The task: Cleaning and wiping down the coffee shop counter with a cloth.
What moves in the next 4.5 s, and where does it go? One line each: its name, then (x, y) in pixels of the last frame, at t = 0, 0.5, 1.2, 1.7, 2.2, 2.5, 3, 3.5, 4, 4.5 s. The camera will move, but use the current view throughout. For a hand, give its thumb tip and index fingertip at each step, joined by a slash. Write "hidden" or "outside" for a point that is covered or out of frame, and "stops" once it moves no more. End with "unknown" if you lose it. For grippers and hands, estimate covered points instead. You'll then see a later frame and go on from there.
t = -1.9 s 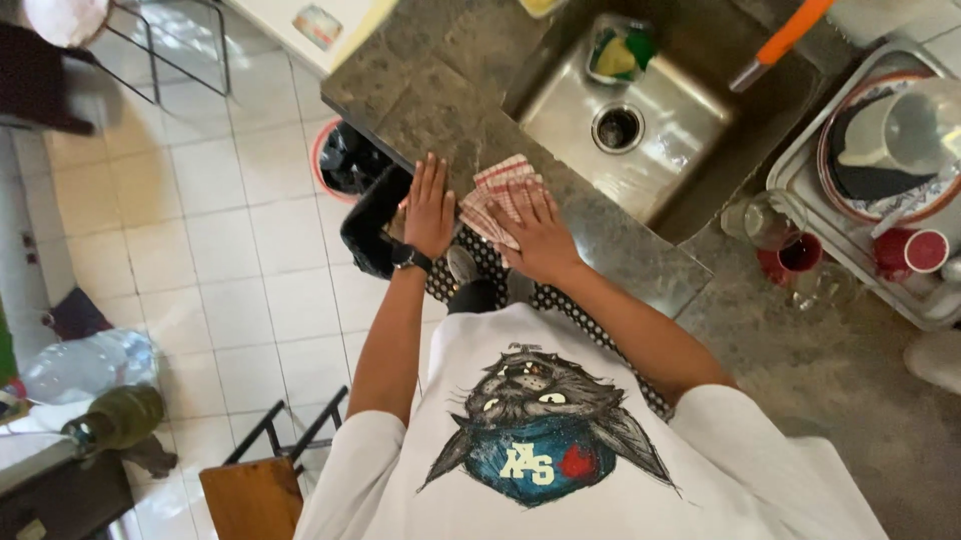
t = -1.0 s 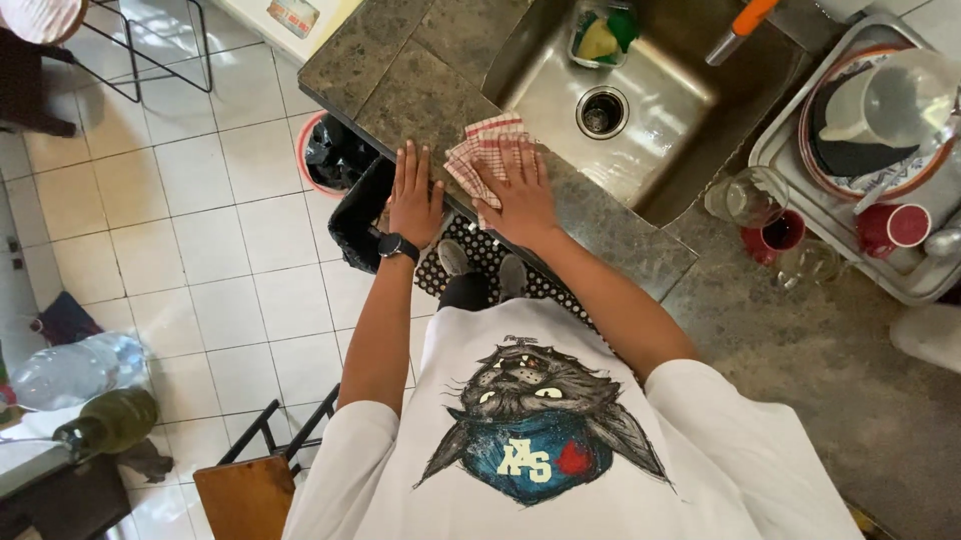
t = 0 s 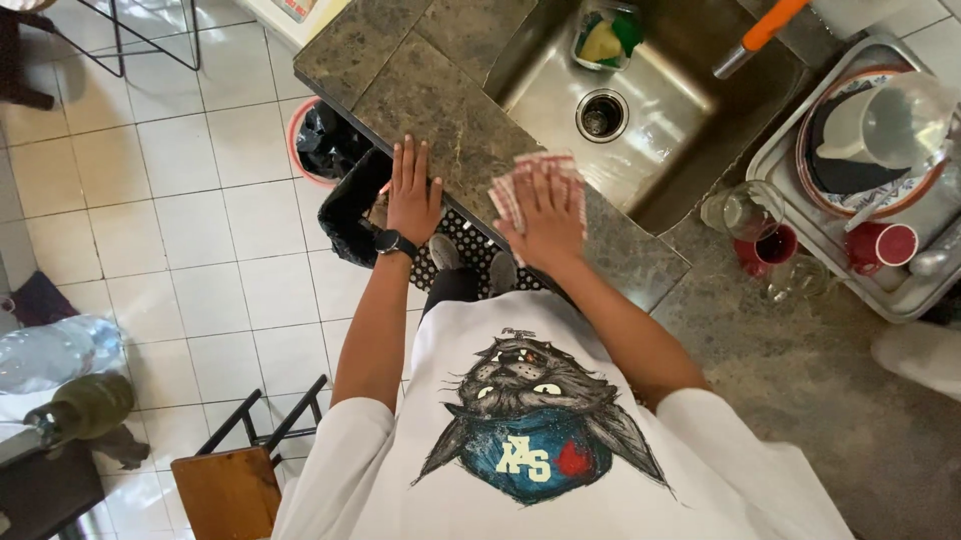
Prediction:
red and white checked cloth: (538, 199) (550, 229) (548, 217) (538, 208) (515, 179) (523, 189) (596, 240) (553, 213) (602, 239) (600, 250)
right hand: (498, 219)/(521, 171) (526, 267)/(524, 225) (517, 251)/(518, 209) (507, 238)/(509, 195) (485, 208)/(486, 163) (494, 217)/(498, 171) (560, 255)/(580, 212) (517, 237)/(529, 197) (564, 247)/(587, 208) (564, 266)/(582, 227)

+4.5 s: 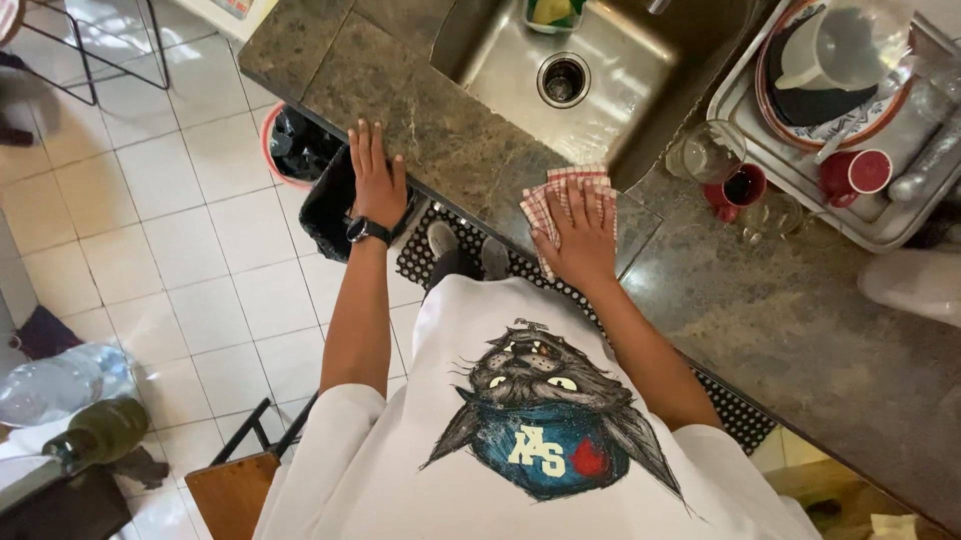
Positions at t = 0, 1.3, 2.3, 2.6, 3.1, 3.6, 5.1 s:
red and white checked cloth: (569, 213) (483, 141) (500, 151) (490, 161) (606, 219) (581, 237) (769, 352)
left hand: (395, 153)/(378, 122) (416, 163)/(382, 125) (402, 173)/(386, 132) (402, 174)/(383, 132) (400, 171)/(383, 129) (415, 163)/(378, 125) (589, 254)/(588, 221)
right hand: (535, 234)/(548, 192) (449, 161)/(460, 116) (460, 145)/(503, 123) (452, 167)/(483, 135) (573, 207)/(617, 194) (546, 241)/(571, 212) (752, 340)/(777, 330)

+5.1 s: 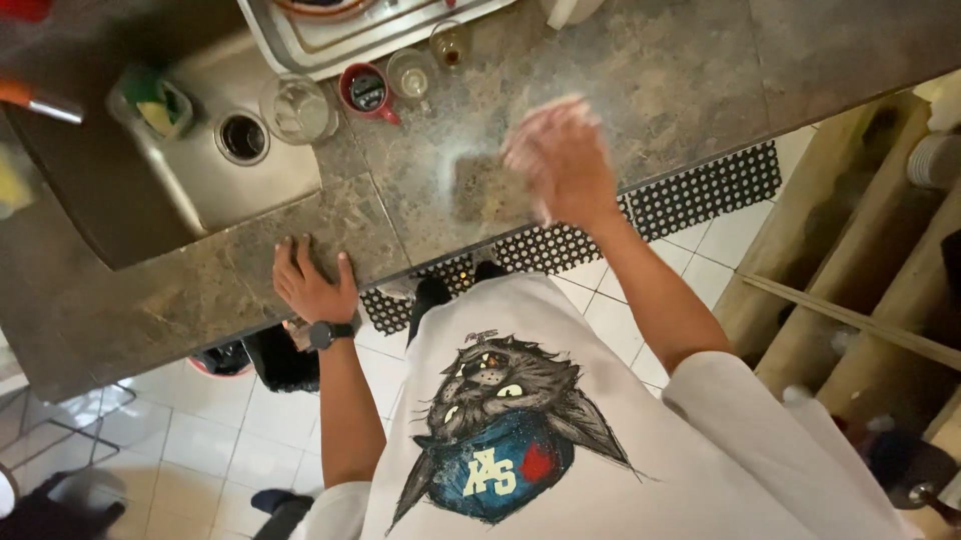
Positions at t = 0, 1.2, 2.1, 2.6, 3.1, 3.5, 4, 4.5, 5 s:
red and white checked cloth: (551, 150) (563, 151) (613, 146) (659, 94) (628, 64) (750, 25) (588, 59) (525, 72) (561, 29)
plastic pitcher with red funnel: (574, 10) (574, 10) (574, 10) (574, 10) outside (517, 47) (440, 169) (413, 160) (416, 156)
left hand: (342, 252)/(307, 236) (343, 249)/(301, 236) (336, 253)/(298, 235) (366, 239)/(332, 225) (571, 17)/outside (537, 118)/(513, 110) (459, 208)/(446, 217) (444, 202)/(424, 214) (449, 199)/(420, 212)
right hand: (528, 159)/(537, 127) (542, 152)/(552, 113) (584, 132)/(638, 120) (630, 98)/(652, 79) (593, 91)/(611, 36) (708, 33)/outside (564, 108)/(558, 57) (498, 115)/(488, 73) (528, 69)/(530, 9)

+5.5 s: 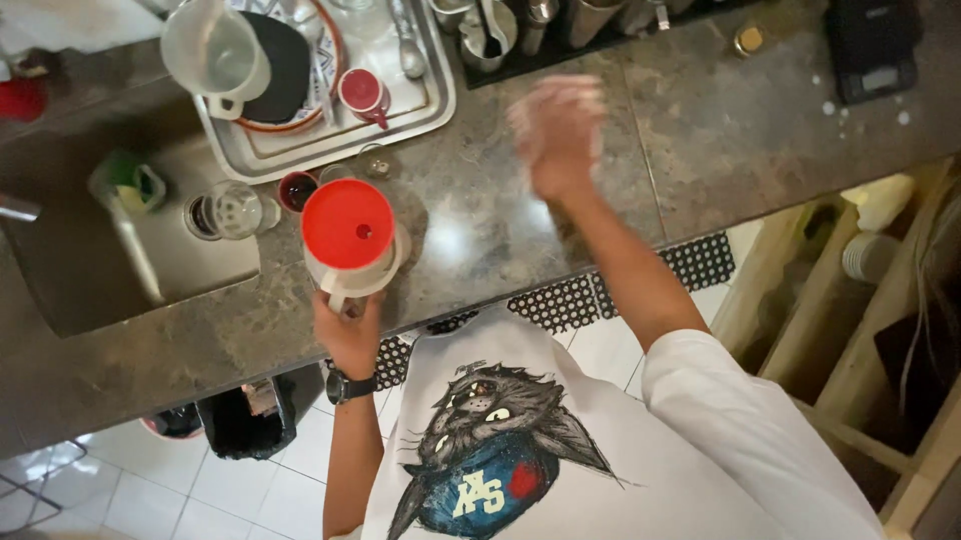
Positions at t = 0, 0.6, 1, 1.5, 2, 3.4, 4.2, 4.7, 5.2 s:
red and white checked cloth: (557, 126) (576, 115) (576, 162) (533, 223) (508, 168) (583, 186) (583, 192) (662, 183) (457, 254)
plastic pitcher with red funnel: (351, 241) (347, 238) (352, 240) (349, 236) (353, 226) (361, 223) (436, 176) (501, 119) (501, 119)
left hand: (380, 290)/(342, 284) (371, 281)/(343, 291) (374, 283)/(346, 295) (376, 281)/(346, 292) (381, 269)/(345, 282) (388, 272)/(347, 270) (448, 235)/(415, 229) (443, 224)/(422, 193) (337, 306)/(308, 292)
right hand: (531, 137)/(548, 93) (548, 117)/(568, 86) (556, 188)/(557, 148) (520, 251)/(511, 223) (484, 195)/(479, 153) (575, 202)/(573, 173) (549, 196)/(568, 158) (638, 186)/(659, 152) (443, 267)/(438, 237)

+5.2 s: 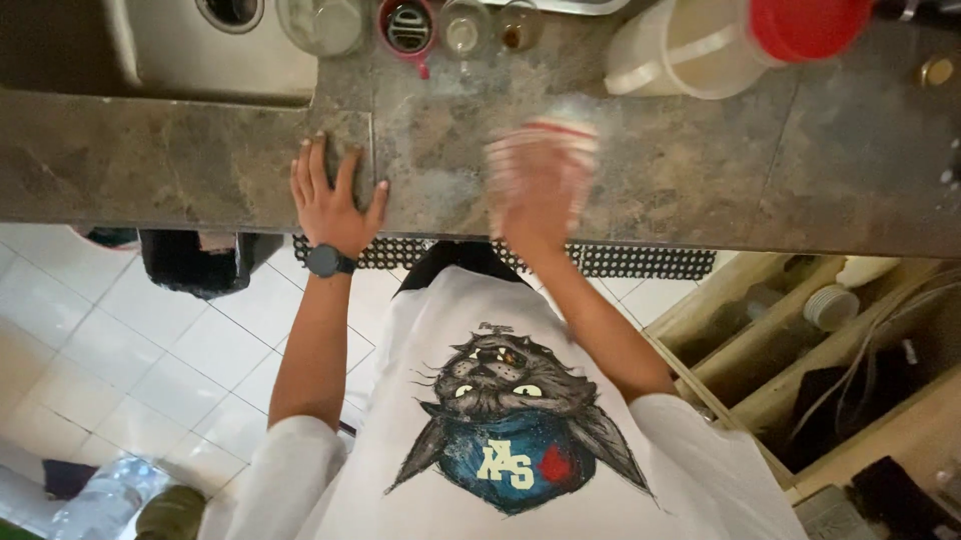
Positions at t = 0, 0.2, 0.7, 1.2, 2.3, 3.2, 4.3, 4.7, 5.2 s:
red and white checked cloth: (541, 172) (492, 185) (542, 147) (624, 161) (558, 202) (735, 214) (827, 163) (821, 208) (848, 205)
left hand: (386, 178)/(357, 148) (381, 177)/(356, 149) (374, 178)/(349, 149) (373, 173)/(349, 146) (378, 176)/(353, 147) (676, 226)/(687, 195) (682, 224)/(689, 182) (705, 196)/(681, 178) (858, 186)/(880, 153)
right hand: (518, 181)/(528, 144) (465, 221)/(466, 179) (518, 152)/(539, 124) (581, 167)/(622, 132) (524, 222)/(551, 190) (723, 233)/(759, 209) (823, 150)/(872, 125) (821, 226)/(837, 197) (851, 234)/(884, 204)

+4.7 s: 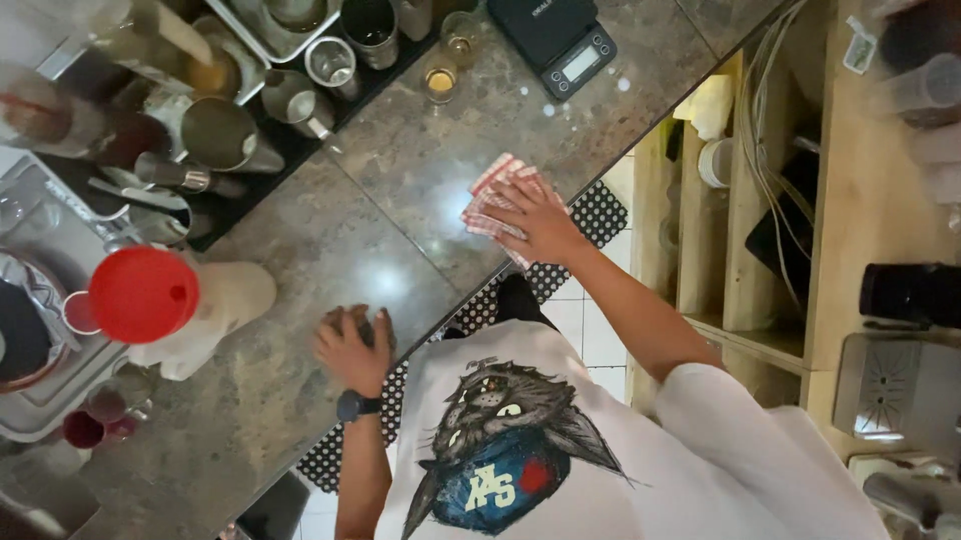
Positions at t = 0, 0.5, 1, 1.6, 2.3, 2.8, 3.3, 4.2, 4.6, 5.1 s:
red and white checked cloth: (509, 204) (518, 189) (523, 196) (523, 196) (523, 196) (523, 196) (523, 196) (529, 178) (550, 160) (501, 132)
black digital scale: (553, 39) (553, 39) (554, 26) (546, 31) (550, 27) (648, 25) outside outside stops
left hand: (382, 310)/(356, 314) (479, 196)/(457, 173) (479, 192)/(452, 180) (482, 187)/(454, 174) (481, 187)/(454, 172) (483, 186)/(455, 172) (485, 180)/(457, 166) (468, 192)/(447, 180) stops
right hand: (497, 235)/(481, 210) (520, 221)/(504, 193) (544, 81)/(580, 18) (516, 74)/outside (520, 77)/outside (622, 80)/outside outside (502, 222)/(489, 174) (540, 184)/(533, 139) (507, 148)/(473, 111)

